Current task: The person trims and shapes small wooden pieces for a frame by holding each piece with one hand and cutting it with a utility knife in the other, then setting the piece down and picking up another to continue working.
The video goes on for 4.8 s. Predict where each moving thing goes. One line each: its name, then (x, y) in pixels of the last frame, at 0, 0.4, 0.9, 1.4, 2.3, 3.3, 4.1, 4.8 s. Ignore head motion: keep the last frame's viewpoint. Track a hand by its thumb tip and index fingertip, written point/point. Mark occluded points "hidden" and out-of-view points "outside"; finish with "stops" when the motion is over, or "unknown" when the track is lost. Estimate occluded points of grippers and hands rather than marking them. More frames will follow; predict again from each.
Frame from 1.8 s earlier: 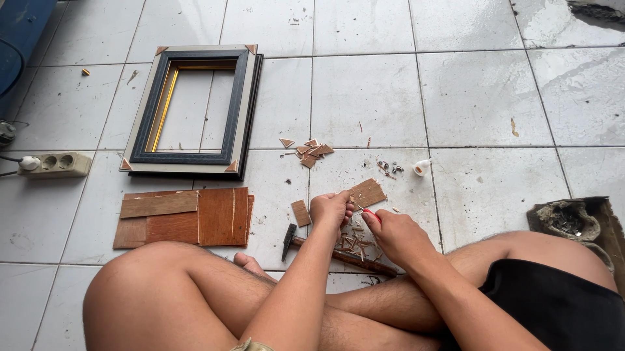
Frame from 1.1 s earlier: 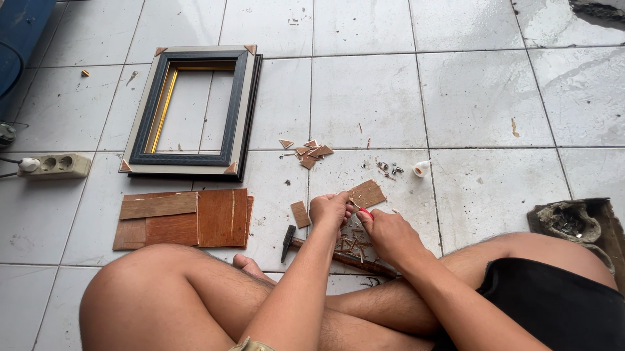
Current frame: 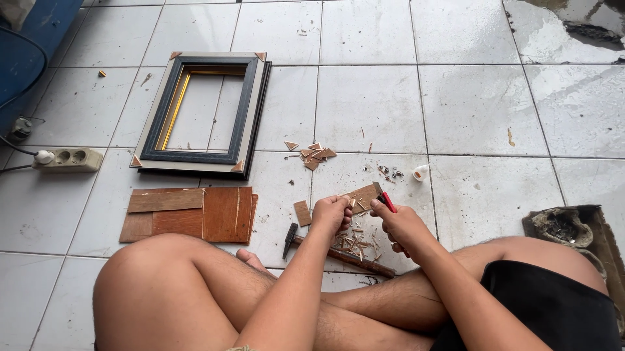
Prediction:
red utility knife: (387, 201) (396, 193) (373, 208) (370, 216) (365, 213) (379, 218) (401, 190) (400, 192)
small triangular wood chip: (352, 203) (373, 202) (349, 205) (350, 206) (349, 209) (348, 202) (361, 204) (298, 140)
left hand: (347, 202)/(350, 208) (372, 198)/(373, 209) (342, 207)/(345, 212) (341, 207)/(345, 213) (342, 209)/(345, 212) (340, 199)/(345, 210) (361, 205)/(360, 210) (315, 191)/(307, 181)
right hand: (374, 201)/(373, 219) (379, 204)/(385, 205) (375, 212)/(376, 217) (369, 218)/(377, 226) (364, 217)/(376, 224) (375, 200)/(368, 222) (385, 197)/(390, 196) (387, 192)/(382, 200)

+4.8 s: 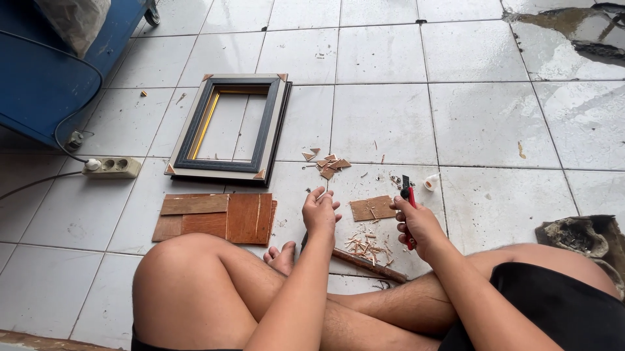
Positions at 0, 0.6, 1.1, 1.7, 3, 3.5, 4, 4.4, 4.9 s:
red utility knife: (409, 198) (396, 201) (391, 199) (419, 189) (401, 196) (391, 201) (395, 201) (386, 208) (381, 209)
flat brown plywood board: (372, 209) (372, 208) (368, 214) (362, 195) (374, 209) (368, 210) (373, 213) (367, 215) (363, 213)
small rectangular wood piece: (317, 215) (317, 215) (317, 215) hidden (367, 218) (363, 210) (360, 211) stops
left hand: (328, 197)/(321, 189) (328, 230)/(320, 215) (351, 219)/(357, 211) (343, 204)/(348, 194) (356, 220)/(357, 217) (357, 203)/(346, 198) (356, 212)/(357, 212) (358, 224)/(355, 203) (355, 222)/(351, 210)
right hand: (397, 198)/(393, 206) (390, 216)/(397, 194) (385, 213)/(387, 204) (408, 195)/(406, 196) (391, 205)/(395, 197) (373, 208)/(377, 206) (382, 213)/(386, 208) (378, 222)/(387, 207) (377, 216)/(388, 209)

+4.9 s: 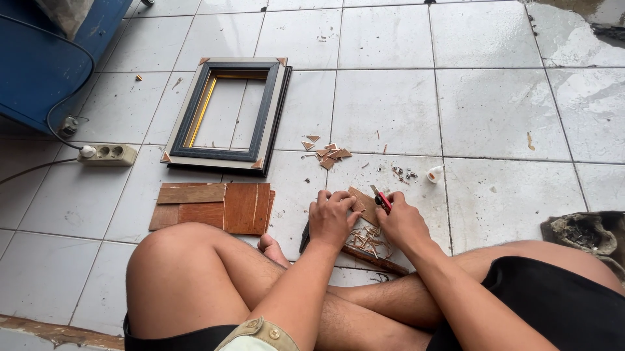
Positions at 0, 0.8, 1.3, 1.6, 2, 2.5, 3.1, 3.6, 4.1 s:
red utility knife: (384, 202) (366, 195) (364, 196) (366, 203) (376, 218) (386, 226) (407, 198) (403, 194) (386, 198)
small rectangular wood piece: (357, 206) (354, 195) (354, 194) (356, 198) (360, 206) (360, 206) (389, 203) (340, 192) (326, 179)
left hand: (356, 215)/(353, 202) (355, 213)/(353, 203) (353, 211)/(351, 203) (353, 211)/(353, 203) (355, 210)/(354, 206) (356, 214)/(355, 208) (389, 216)/(379, 190) (335, 196)/(332, 196) (321, 188)/(319, 190)
right hand: (380, 210)/(391, 202) (366, 201)/(373, 211) (362, 203)/(370, 214) (367, 212)/(377, 222) (377, 227)/(387, 237) (385, 232)/(396, 245) (392, 195)/(392, 200) (390, 208)/(394, 204) (382, 209)/(380, 204)

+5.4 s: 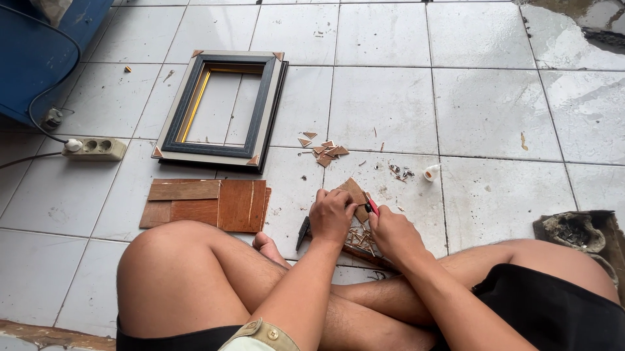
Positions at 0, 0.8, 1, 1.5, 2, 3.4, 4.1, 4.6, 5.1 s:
red utility knife: (372, 205) (364, 205) (367, 207) (374, 221) (373, 211) (389, 182) (400, 184) (394, 185) (381, 201)
small rectangular wood piece: (357, 198) (360, 197) (363, 198) (363, 197) (353, 193) (371, 188) (379, 192) (363, 199) (365, 192)
left hand: (352, 206)/(350, 205) (354, 207)/(351, 206) (354, 205)/(349, 206) (355, 204)/(352, 206) (354, 208)/(349, 197) (362, 193)/(366, 191) (358, 204)/(358, 205) (354, 208)/(351, 206) (354, 197)/(357, 199)
right hand: (373, 216)/(379, 222) (369, 214)/(377, 222) (368, 215)/(379, 224) (374, 230)/(382, 241) (372, 224)/(372, 226) (372, 195)/(380, 192) (386, 195)/(388, 190) (378, 193)/(385, 193) (382, 206)/(386, 211)

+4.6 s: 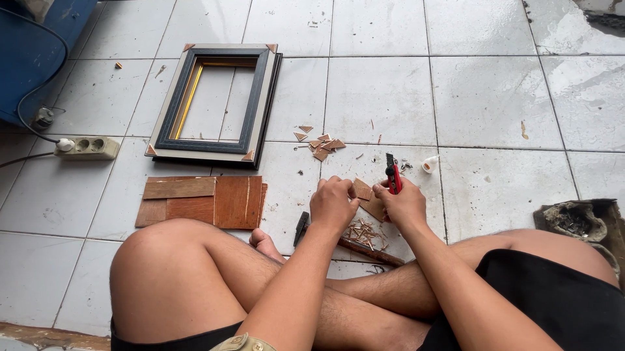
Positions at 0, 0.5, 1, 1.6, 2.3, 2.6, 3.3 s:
red utility knife: (394, 178) (381, 194) (382, 190) (381, 187) (385, 183) (382, 183) (375, 186)
small rectangular wood piece: (362, 193) (365, 185) (369, 181) (370, 178) (373, 179) (368, 180) (366, 177)
left hand: (354, 202)/(351, 200) (354, 191)/(357, 193) (366, 190)/(368, 190) (366, 185)/(369, 184) (367, 182)/(368, 179) (362, 177)/(363, 177) (358, 181)/(359, 185)
right hand: (378, 187)/(385, 186) (382, 200)/(386, 204) (383, 197)/(385, 205) (380, 196)/(384, 205) (384, 193)/(384, 204) (382, 191)/(382, 201) (377, 194)/(380, 201)

